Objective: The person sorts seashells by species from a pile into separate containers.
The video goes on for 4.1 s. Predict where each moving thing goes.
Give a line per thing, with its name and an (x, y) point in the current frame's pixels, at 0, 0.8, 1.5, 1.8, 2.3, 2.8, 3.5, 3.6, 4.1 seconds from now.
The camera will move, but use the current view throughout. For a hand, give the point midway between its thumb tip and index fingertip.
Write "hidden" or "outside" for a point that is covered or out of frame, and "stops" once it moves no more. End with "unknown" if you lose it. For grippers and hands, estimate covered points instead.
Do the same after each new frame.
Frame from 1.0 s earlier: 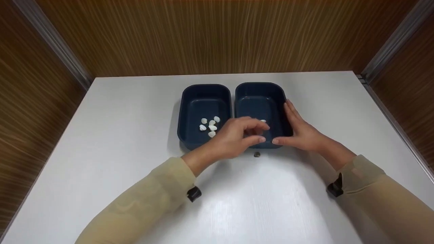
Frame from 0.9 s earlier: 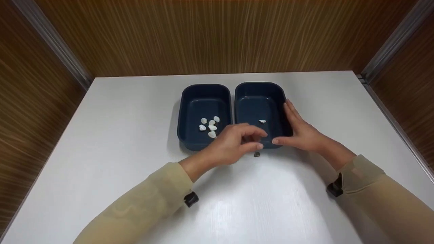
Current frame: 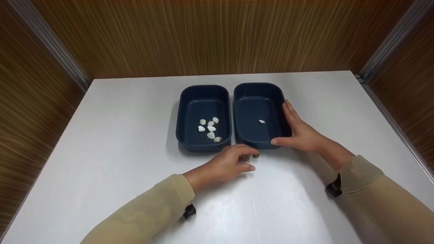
small dark brown seashell: (256, 156) (256, 158) (255, 164) (254, 164) (252, 164) (251, 166) (253, 163) (253, 163) (253, 142)
left hand: (260, 160) (260, 161) (260, 165) (259, 165) (257, 166) (257, 168) (258, 163) (258, 162) (259, 143)

